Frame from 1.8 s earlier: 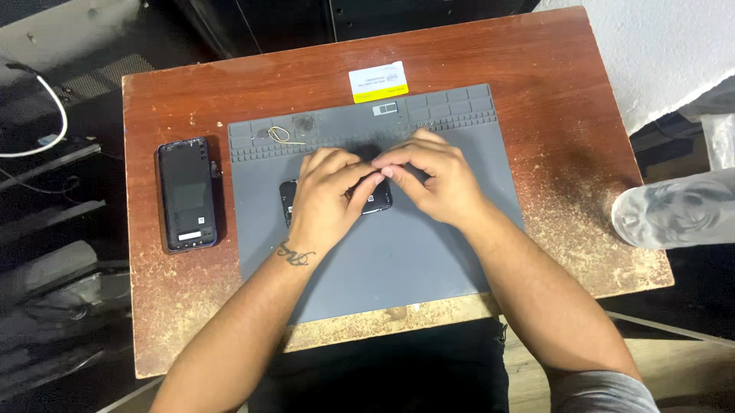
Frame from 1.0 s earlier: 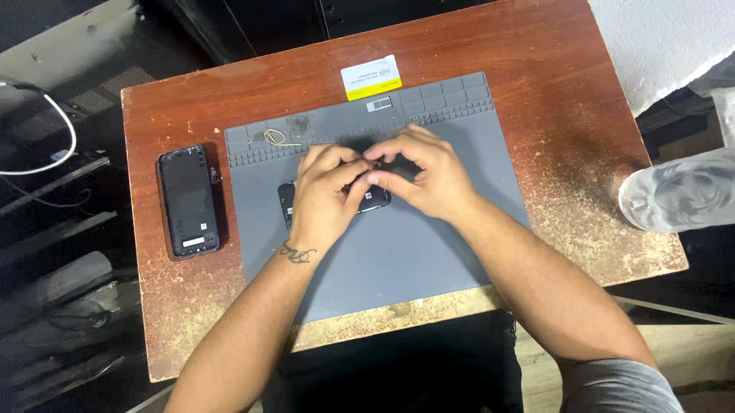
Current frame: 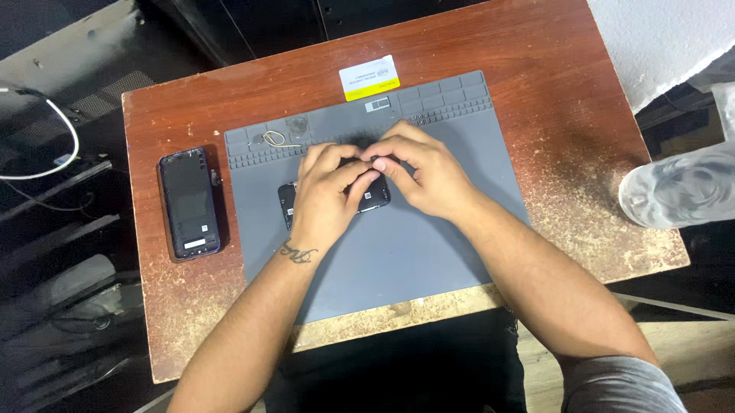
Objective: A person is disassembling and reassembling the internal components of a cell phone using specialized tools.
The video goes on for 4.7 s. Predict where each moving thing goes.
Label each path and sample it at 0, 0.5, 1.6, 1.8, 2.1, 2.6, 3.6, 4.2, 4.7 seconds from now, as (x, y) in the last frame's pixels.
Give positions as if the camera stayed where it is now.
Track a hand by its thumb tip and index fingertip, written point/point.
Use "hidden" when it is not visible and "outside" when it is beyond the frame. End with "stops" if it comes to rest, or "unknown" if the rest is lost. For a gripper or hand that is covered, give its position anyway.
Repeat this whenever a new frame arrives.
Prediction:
small black precision screwdriver: (372, 163) (402, 128) (412, 117) (406, 123) (392, 170) hidden hidden hidden hidden
left hand: (374, 172)/(372, 169) (376, 177)/(373, 178) (376, 175)/(365, 173) (377, 175)/(367, 171) (351, 175)/(349, 174) (343, 177)/(341, 176) stops
right hand: (374, 157)/(363, 153) (411, 118)/(398, 111) (414, 117)/(408, 115) (405, 124)/(401, 122) (389, 175)/(390, 170) (378, 178)/(389, 182) (375, 166)/(393, 171) (427, 131)/(437, 122) (442, 123)/(445, 115)

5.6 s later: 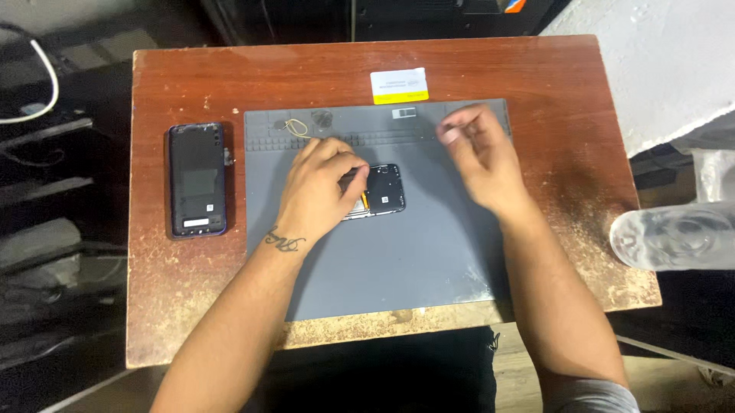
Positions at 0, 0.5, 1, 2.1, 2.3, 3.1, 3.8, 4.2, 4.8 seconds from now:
small black precision screwdriver: (443, 130) (385, 176) (379, 178) (372, 182) stops
left hand: (363, 171)/(361, 170) (361, 186)/(363, 178) (352, 186)/(358, 183) (372, 193)/(371, 186) stops
right hand: (449, 133)/(448, 123) (388, 175)/(393, 165) (379, 179)/(383, 171) (374, 180)/(372, 171) (367, 188)/(375, 168) (367, 181)/(364, 178) (371, 180)/(364, 177) (369, 181)/(374, 171) (370, 184)/(376, 171)

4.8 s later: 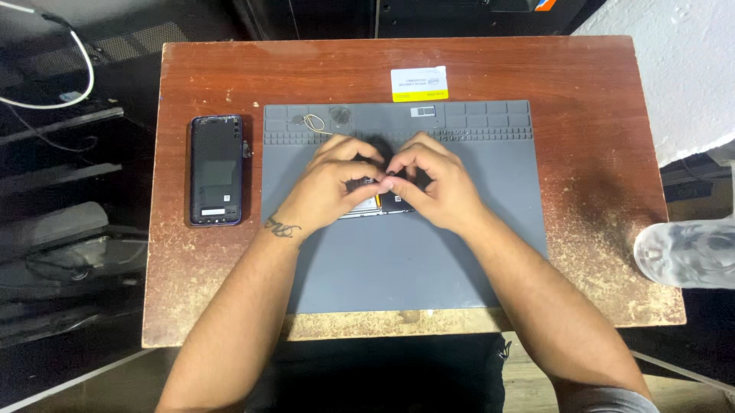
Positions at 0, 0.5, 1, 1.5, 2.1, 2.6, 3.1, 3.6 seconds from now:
opened phone with exposed battery: (365, 192) (365, 192) (365, 192) (365, 192) (365, 192) (365, 192) (366, 192) (358, 206)
small black precision screwdriver: (385, 176) (387, 176) (388, 177) (389, 177) (441, 138) (444, 141) (440, 145) (430, 133)
left hand: (383, 191)/(382, 183) (382, 192)/(383, 187) (382, 193)/(382, 189) (381, 191)/(381, 189) (383, 189)/(375, 191) (387, 191)/(379, 179) (329, 160)/(337, 152) (336, 185)/(337, 179)
right hand: (385, 182)/(391, 170) (386, 186)/(391, 171) (386, 189)/(386, 171) (396, 176)/(385, 172) (456, 125)/(445, 118) (454, 130)/(446, 124) (437, 138)/(450, 139) (444, 132)/(437, 137)

